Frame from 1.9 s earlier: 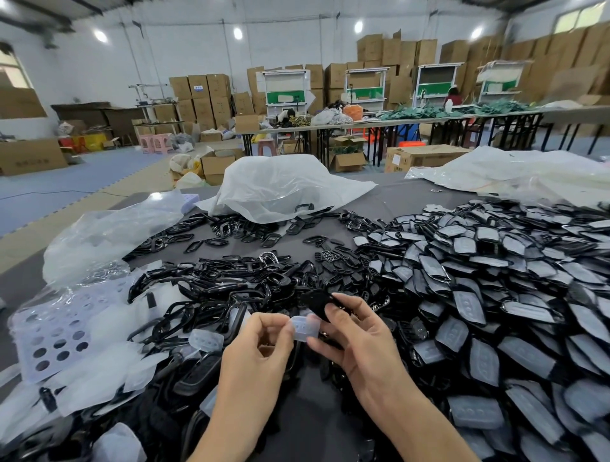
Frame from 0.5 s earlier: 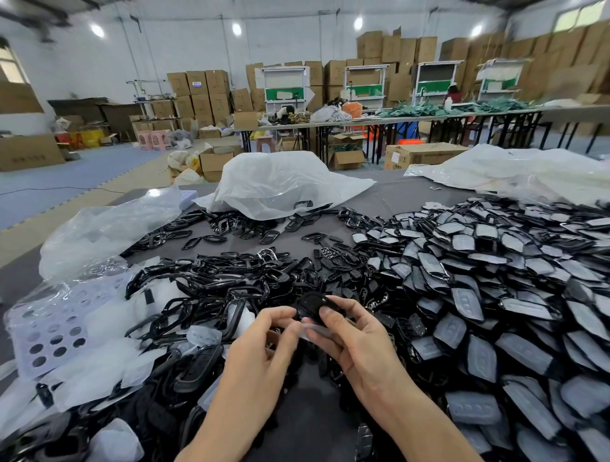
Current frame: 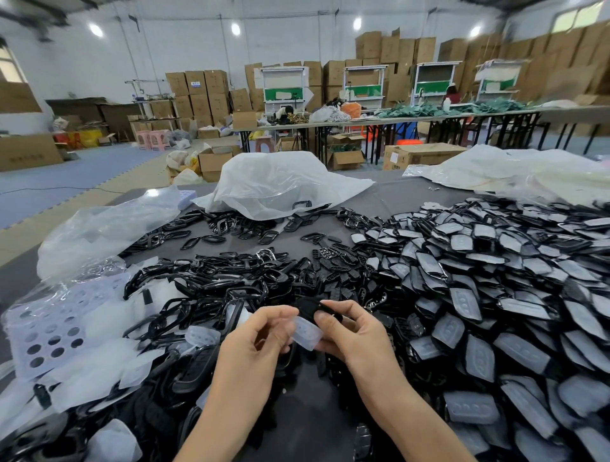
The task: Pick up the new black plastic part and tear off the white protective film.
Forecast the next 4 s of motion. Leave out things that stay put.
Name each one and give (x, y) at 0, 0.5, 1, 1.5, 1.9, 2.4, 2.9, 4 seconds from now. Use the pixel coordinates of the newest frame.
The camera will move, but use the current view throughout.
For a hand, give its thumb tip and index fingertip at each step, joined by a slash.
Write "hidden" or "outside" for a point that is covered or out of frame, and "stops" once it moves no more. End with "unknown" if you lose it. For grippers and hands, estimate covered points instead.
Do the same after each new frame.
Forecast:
black plastic key fob shell: (311, 309) (292, 320) (301, 324) (317, 326) (313, 326) (308, 325) (319, 340) (324, 333)
translucent white film cover: (305, 332) (289, 321) (297, 325) (315, 326) (311, 327) (306, 326) (318, 342) (324, 335)
left hand: (291, 323)/(299, 315) (278, 316)/(275, 313) (291, 327)/(290, 320) (289, 326)/(303, 324) (298, 328)/(303, 327) (289, 327)/(296, 321) (305, 334)/(318, 331) (304, 329)/(309, 314)
right hand: (315, 316)/(316, 307) (303, 317)/(295, 311) (303, 321)/(299, 312) (301, 326)/(301, 314) (307, 323)/(297, 315) (310, 318)/(303, 314) (304, 330)/(310, 329) (314, 316)/(327, 321)

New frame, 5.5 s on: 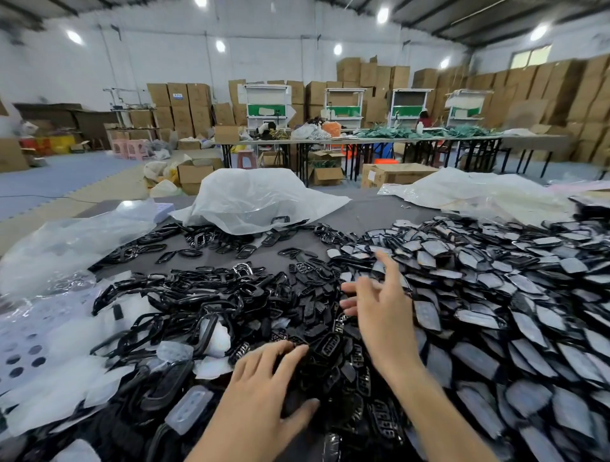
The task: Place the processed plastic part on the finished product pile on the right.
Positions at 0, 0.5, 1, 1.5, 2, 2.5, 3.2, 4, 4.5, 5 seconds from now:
black plastic key fob shell: hidden hidden (208, 334) (196, 321) (215, 322) (238, 339) (243, 326) (260, 327) (260, 330) (293, 319)
glossy black plastic frame: hidden hidden (248, 304) (281, 321) (294, 322) (303, 310) (285, 319) (266, 327) (262, 330) (293, 319)
left hand: (313, 403)/(302, 354) (236, 398)/(238, 362) (222, 326)/(222, 319) (220, 313)/(233, 324) (228, 324)/(232, 312) (238, 341)/(247, 330) (243, 328)/(250, 312) (251, 332)/(255, 323) (250, 338)/(253, 326) (228, 342)/(233, 344)
right hand: (363, 274)/(376, 243) (255, 307)/(252, 276) (251, 302)/(251, 295) (288, 310)/(274, 317) (291, 307)/(286, 298) (294, 297)/(290, 292) (296, 313)/(286, 305) (270, 316)/(257, 305) (258, 332)/(254, 325) (290, 317)/(289, 314)

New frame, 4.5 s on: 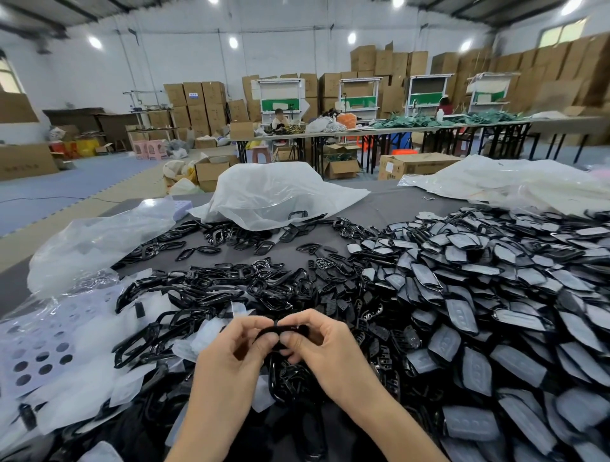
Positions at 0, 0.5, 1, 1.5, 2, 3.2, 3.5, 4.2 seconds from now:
black plastic key fob shell: (283, 331) (316, 318) (320, 314) (277, 333) (295, 316) (293, 318) (278, 329) (302, 313)
glossy black plastic frame: (285, 331) (316, 318) (320, 314) (277, 333) (295, 316) (293, 318) (278, 329) (302, 313)
translucent white film cover: hidden hidden hidden (270, 353) (278, 326) (241, 316) (241, 317) (243, 325)
white film piece: hidden hidden hidden hidden hidden (257, 343) (261, 360) (262, 380)
left hand: (272, 338)/(275, 327) (250, 342)/(255, 344) (258, 365)/(266, 364) (252, 330)/(265, 320) (256, 334)/(259, 303) (230, 312)/(240, 319) (228, 313)/(236, 320) (242, 314)/(241, 308)
right hand: (281, 332)/(277, 325) (313, 317)/(312, 313) (317, 313)/(317, 308) (278, 332)/(276, 325) (296, 318)/(282, 308) (295, 321)/(290, 314) (280, 329)/(277, 319) (303, 315)/(305, 309)

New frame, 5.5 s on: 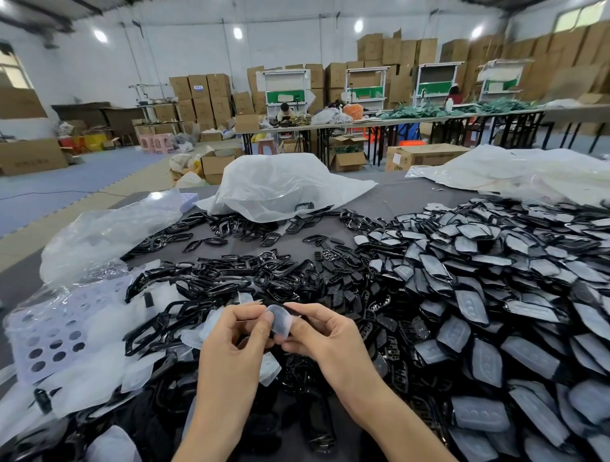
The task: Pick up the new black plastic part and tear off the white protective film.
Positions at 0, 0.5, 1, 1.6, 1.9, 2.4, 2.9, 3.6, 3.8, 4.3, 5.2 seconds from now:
black plastic key fob shell: (283, 319) (286, 316) (298, 318) (300, 322) (290, 318) (308, 330) (321, 329) (292, 328) (293, 329) (294, 331) hidden
translucent white film cover: (279, 320) (284, 316) (294, 319) (298, 323) (289, 319) (307, 331) (320, 329) (292, 328) (293, 329) (294, 331) hidden
left hand: (269, 315)/(270, 315) (267, 314)/(269, 308) (271, 323)/(288, 313) (282, 325)/(287, 315) (273, 321)/(282, 314) (287, 329)/(304, 319) (316, 364)/(338, 349) (278, 322)/(283, 328) (280, 325)/(286, 327) (282, 321)/(287, 329) (363, 425)/(357, 370)
right hand: (287, 319)/(281, 306) (289, 314)/(285, 303) (290, 319)/(291, 310) (295, 317)/(291, 301) (297, 312)/(287, 307) (291, 323)/(292, 320) (309, 315)/(327, 324) (289, 329)/(282, 315) (290, 335)/(290, 321) (296, 329)/(297, 323) (445, 245)/(475, 236)

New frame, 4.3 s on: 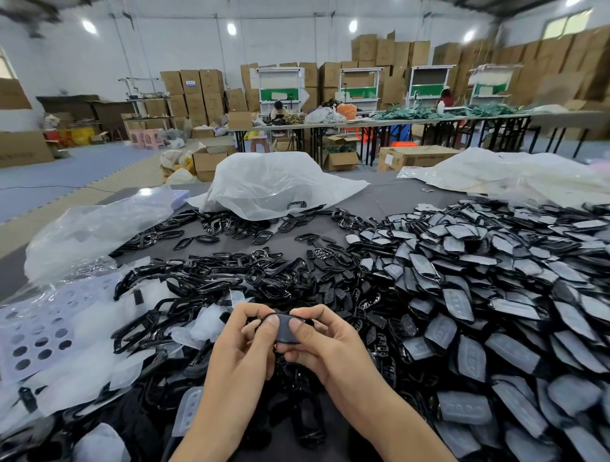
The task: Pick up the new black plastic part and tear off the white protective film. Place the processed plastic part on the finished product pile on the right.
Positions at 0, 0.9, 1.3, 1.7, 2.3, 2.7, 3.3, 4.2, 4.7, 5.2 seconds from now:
glossy black plastic frame: hidden hidden hidden hidden (323, 311) (332, 305) (316, 307) (295, 323) (313, 313) (305, 307)
black plastic key fob shell: hidden hidden hidden hidden hidden hidden (302, 306) (293, 323) (313, 313) (305, 307)
left hand: (273, 318)/(279, 325) (352, 419)/(346, 366) (268, 373)/(267, 348) (277, 345)/(272, 342) (272, 317)/(267, 305) (261, 299)/(245, 298) (290, 299)/(296, 298) (286, 324)/(290, 308) (241, 280)/(233, 275) (274, 308)/(280, 289)
right hand: (287, 326)/(288, 320) (433, 245)/(462, 236) (282, 337)/(284, 314) (292, 323)/(283, 328) (328, 296)/(327, 281) (328, 298)/(328, 280) (323, 299)/(309, 290) (294, 327)/(284, 314) (312, 313)/(308, 302) (310, 311)/(304, 293)

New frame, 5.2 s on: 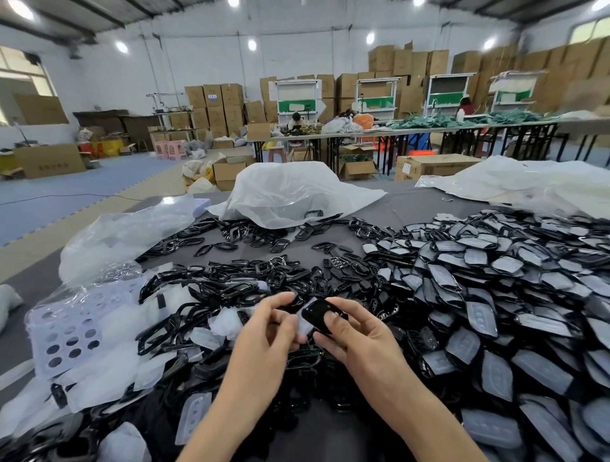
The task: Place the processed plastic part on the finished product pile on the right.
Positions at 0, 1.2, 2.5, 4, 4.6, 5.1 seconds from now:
glossy black plastic frame: (323, 315) (344, 301) (333, 309) (324, 315) (321, 318) (306, 329)
black plastic key fob shell: (323, 315) (344, 301) (333, 309) (324, 315) (321, 318) (306, 329)
small white film scrap: (305, 319) (268, 268) stops
translucent white film cover: hidden hidden (318, 325) (298, 336) (316, 340) (300, 330)
left hand: (292, 316)/(298, 297) (234, 270)/(232, 261) (302, 323)/(317, 316) (301, 333)/(302, 344) (300, 333)/(317, 324) (287, 323)/(289, 328)
right hand: (327, 319)/(322, 301) (347, 308)/(345, 295) (331, 310)/(322, 295) (325, 315)/(323, 302) (319, 321)/(320, 309) (314, 316)/(299, 309)

